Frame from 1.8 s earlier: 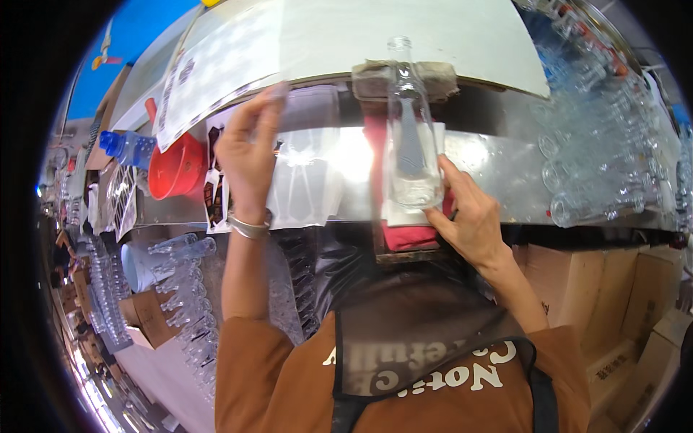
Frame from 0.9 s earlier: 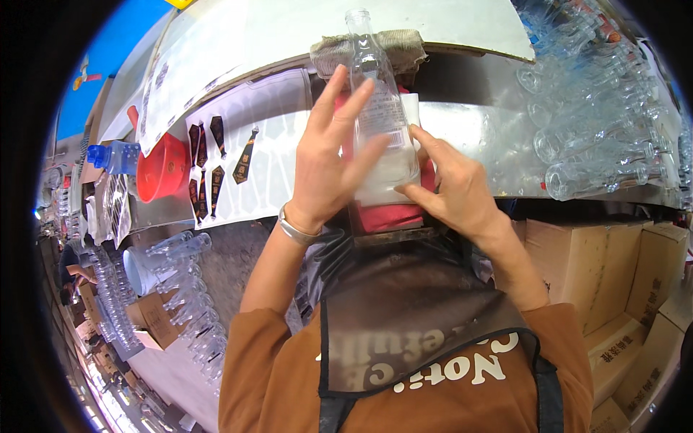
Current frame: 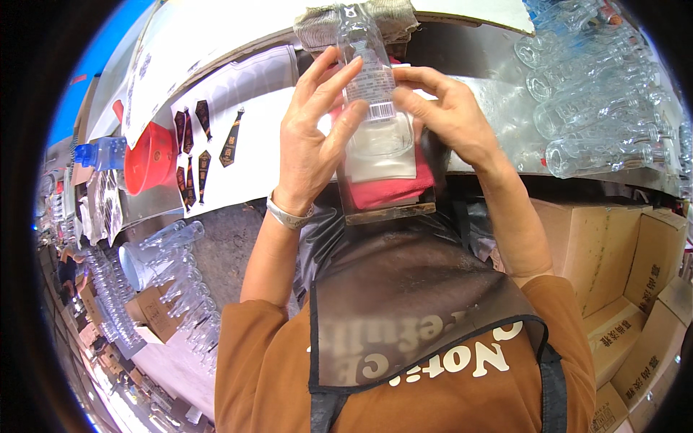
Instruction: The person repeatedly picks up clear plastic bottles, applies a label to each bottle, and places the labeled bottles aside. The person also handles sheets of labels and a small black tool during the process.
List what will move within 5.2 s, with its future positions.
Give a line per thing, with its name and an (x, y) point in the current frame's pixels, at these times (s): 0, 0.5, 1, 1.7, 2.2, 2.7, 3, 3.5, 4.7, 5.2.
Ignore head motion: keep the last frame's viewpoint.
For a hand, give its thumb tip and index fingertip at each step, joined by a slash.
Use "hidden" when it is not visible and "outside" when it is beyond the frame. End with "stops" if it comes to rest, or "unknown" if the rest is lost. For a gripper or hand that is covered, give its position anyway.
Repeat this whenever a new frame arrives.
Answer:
clear bottle: (371, 82) (371, 89) (372, 98) (369, 83) (359, 89) (251, 181) (201, 239) (194, 264) hidden hidden
clear bottle: hidden hidden hidden hidden hidden hidden hidden (482, 94) (408, 73) (385, 85)
flat black scraper: (435, 154) (422, 42) (414, 32) (403, 18) (430, 216) (618, 173) (615, 222) (559, 72) (478, 68) (458, 187)
clear barcode label: (372, 89) (373, 91) (372, 93) (370, 94) (357, 98) (255, 179) hidden hidden hidden hidden
left hand: (365, 107)/(359, 63) (367, 106)/(354, 61) (399, 160)/(319, 85) (373, 169)/(297, 97) outside (139, 205)/(134, 161) (157, 236)/(145, 229) (174, 266)/(171, 274) (279, 152)/(228, 112) (379, 170)/(355, 99)
right hand: (396, 92)/(392, 74) (425, 28)/(421, 10) (362, 89)/(341, 83) (407, 28)/(405, 19) (448, 208)/(431, 195) (636, 121)/(646, 118) (647, 169)/(656, 157) outside (440, 2)/outside (429, 117)/(420, 97)

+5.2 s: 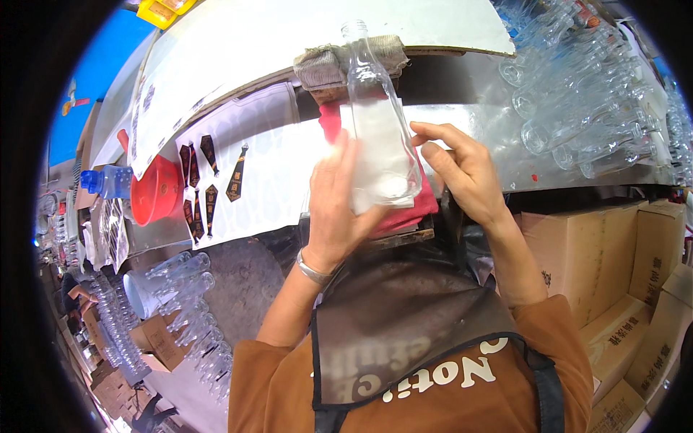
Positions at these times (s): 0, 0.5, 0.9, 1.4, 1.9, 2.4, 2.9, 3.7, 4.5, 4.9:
clear bottle: (379, 121) (368, 124) (382, 116) (371, 121) (364, 120) (366, 118) (365, 119) (371, 126) stops
flat black scraper: (453, 211) (431, 228) (444, 231) hidden hidden hidden hidden (437, 212) (434, 210) (433, 206)
black tie-shaped label: (236, 176) (236, 176) (236, 176) (256, 206) (359, 102) (366, 124) (366, 126) (376, 132) stops
left hand: (379, 200)/(353, 136) (381, 202)/(349, 140) (278, 222)/(244, 206) (254, 230)/(254, 225) (375, 161)/(371, 152) (375, 138)/(357, 87) (375, 136)/(359, 85) (370, 164)/(339, 120) (361, 151)/(341, 118) (364, 154)/(342, 117)
right hand: (421, 149)/(412, 130) (401, 174)/(404, 139) (416, 177)/(418, 145) (406, 195)/(403, 134) (399, 199)/(398, 136) (403, 201)/(400, 135) (397, 192)/(400, 137) (393, 156)/(396, 129) (389, 151)/(389, 122) (387, 151)/(389, 126)

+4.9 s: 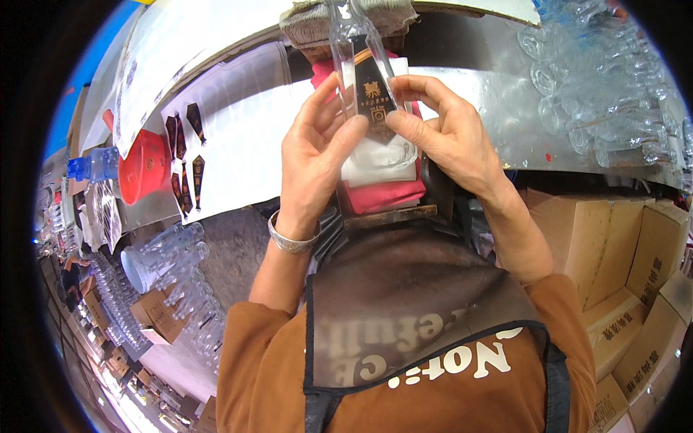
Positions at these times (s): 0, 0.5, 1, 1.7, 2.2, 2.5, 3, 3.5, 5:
flat black scraper: (439, 184) (440, 193) (437, 192) (381, 14) (367, 9) (427, 56) (420, 117) (422, 111) hidden
black tie-shaped label: (372, 92) (374, 104) (372, 106) (379, 105) (378, 107) (377, 101) (378, 107) (380, 108) (367, 101)
left hand: (362, 122)/(338, 79) (362, 88)/(353, 37) (364, 89)/(353, 39) (368, 90)/(311, 25) (368, 91)/(311, 28) (313, 42)/(333, 49) (337, 40)/(359, 53) (338, 41)/(363, 55) (381, 178)/(305, 92)
right hand: (389, 119)/(393, 91) (393, 125)/(393, 93) (393, 126)/(393, 92) (381, 1)/outside (370, 0)/outside outside/(395, 9) (393, 61)/(356, 30) (396, 53)/(365, 24) (412, 181)/(390, 161)

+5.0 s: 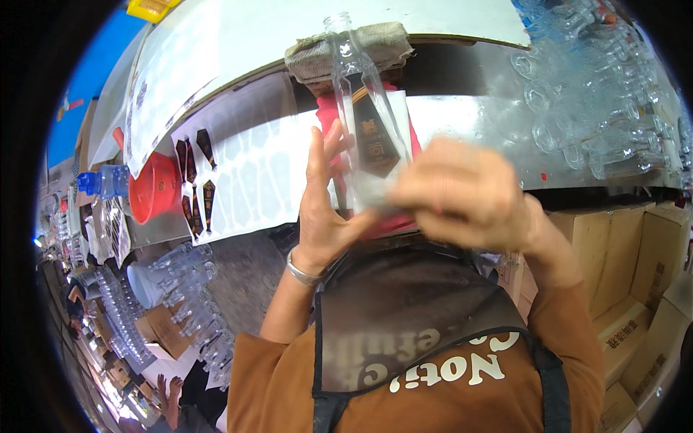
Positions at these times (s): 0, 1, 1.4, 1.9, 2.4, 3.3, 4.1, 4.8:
clear bottle: (365, 117) (374, 108) (376, 101) (376, 101) (371, 103) (369, 111) (369, 121) (375, 114)
flat black scraper: hidden hidden hidden hidden hidden (446, 222) (422, 106) (401, 85)
black tie-shaped label: (370, 130) (375, 120) (377, 116) (377, 116) (373, 115) hidden hidden hidden
clear barcode label: hidden (135, 96) (135, 96) (159, 107) (191, 101) (370, 123) (368, 128) (373, 123)
left hand: (385, 203)/(313, 123) (394, 184)/(339, 115) (179, 91)/(147, 91) (194, 111)/(173, 101) (191, 119)/(191, 106) (372, 143)/(360, 93) (376, 146)/(361, 95) (400, 189)/(307, 116)
right hand: (413, 207)/(392, 191) (425, 152)/(414, 138) (449, 151)/(449, 129) (454, 145)/(450, 123) (413, 185)/(413, 127) (419, 174)/(416, 126) (425, 99)/(415, 73) (345, 65)/(326, 51)

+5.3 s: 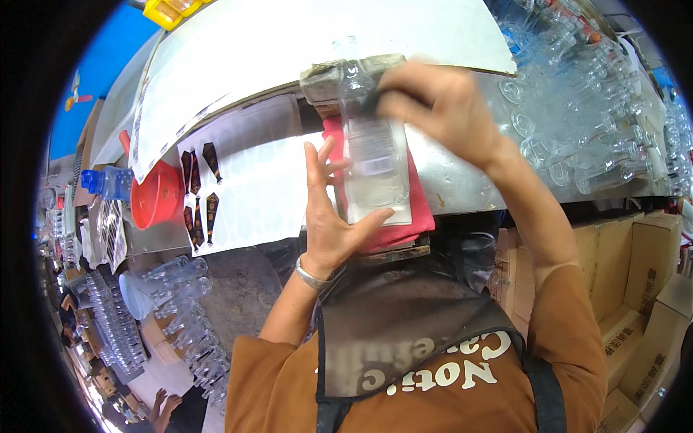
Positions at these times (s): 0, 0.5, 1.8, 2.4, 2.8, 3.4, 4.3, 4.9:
clear bottle: (368, 134) (357, 125) (362, 133) (221, 286) (203, 287) (198, 271) hidden hidden
clear bottle: hidden hidden hidden hidden hidden (428, 131) (371, 148) (373, 137)
flat black scraper: (388, 100) hidden (432, 239) (602, 141) (600, 160) hidden hidden (441, 229)
clear barcode label: (370, 146) (364, 132) (368, 145) hidden hidden hidden hidden hidden
left hand: (387, 212)/(305, 140) (358, 51)/(338, 35) (368, 50)/(350, 42) (181, 281)/(172, 271) (188, 282)/(183, 285) (175, 272)/(164, 283) (379, 212)/(352, 155) (375, 215)/(334, 161)
right hand: (390, 128)/(380, 113) (359, 177)/(358, 171) (433, 233)/(421, 216) (609, 100)/(608, 91) (605, 114)/(608, 103) (429, 30)/(419, 24) (397, 179)/(395, 153) (419, 181)/(410, 154)

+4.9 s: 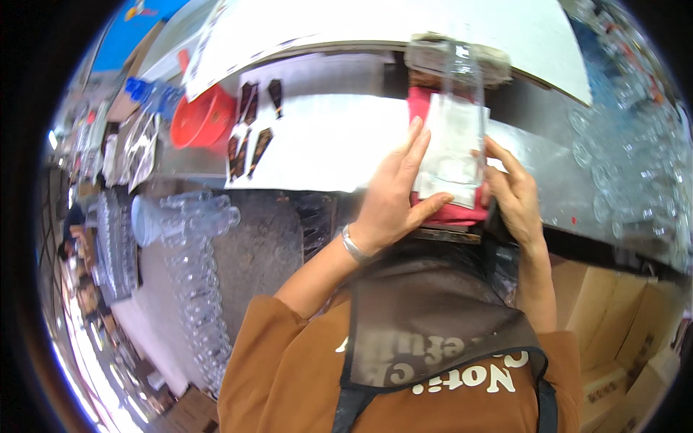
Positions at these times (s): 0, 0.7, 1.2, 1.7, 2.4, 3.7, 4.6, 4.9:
flat black scraper: (494, 222) (520, 218) (495, 226) (507, 172) (499, 146) (489, 206) (513, 169) (492, 110)
black tie-shaped label: (260, 148) (290, 167) (404, 86) (464, 129) (463, 127) (454, 122) (456, 128) (455, 137)
left hand: (437, 191)/(415, 125) (311, 196)/(297, 169) (386, 120)/(395, 104) (461, 166)/(465, 141) (456, 139)/(457, 87) (448, 146)/(427, 101) (450, 150)/(428, 100) (449, 153)/(429, 101)
right hand: (485, 170)/(480, 143) (514, 164)/(504, 145) (482, 180)/(488, 143) (491, 115)/(480, 105) (470, 81)/(471, 91) (468, 147)/(470, 121) (522, 123)/(506, 121) (493, 101)/(492, 70)

